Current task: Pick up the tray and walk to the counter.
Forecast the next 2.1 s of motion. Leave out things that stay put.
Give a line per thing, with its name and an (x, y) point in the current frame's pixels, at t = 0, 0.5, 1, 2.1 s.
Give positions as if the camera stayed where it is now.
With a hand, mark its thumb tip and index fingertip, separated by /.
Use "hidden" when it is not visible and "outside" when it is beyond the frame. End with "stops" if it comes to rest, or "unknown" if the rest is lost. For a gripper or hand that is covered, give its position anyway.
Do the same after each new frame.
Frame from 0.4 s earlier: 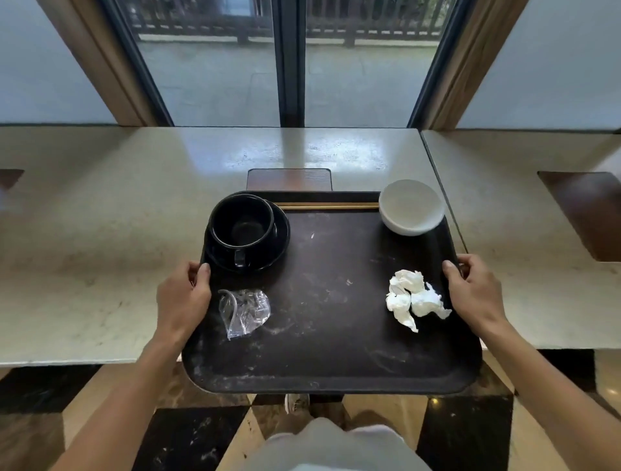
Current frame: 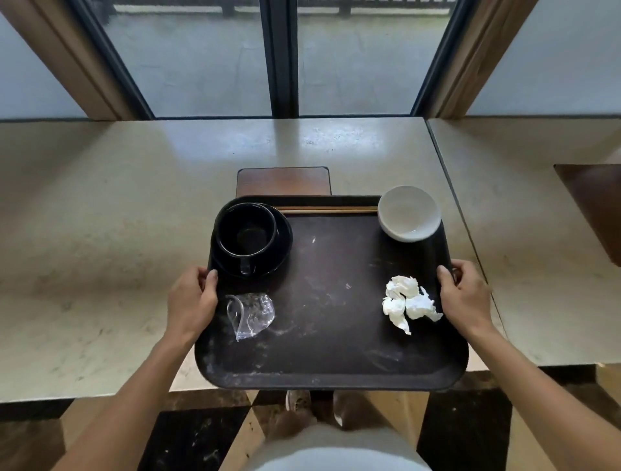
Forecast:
dark serving tray with dishes: (330, 291) (342, 279) (336, 280) (335, 278)
left hand: (212, 273)/(211, 281) (245, 268)/(242, 276) (243, 270)/(237, 277) (241, 322)/(242, 311)
right hand: (441, 267)/(445, 266) (428, 258)/(430, 258) (417, 258)/(420, 257) (427, 290)/(427, 285)

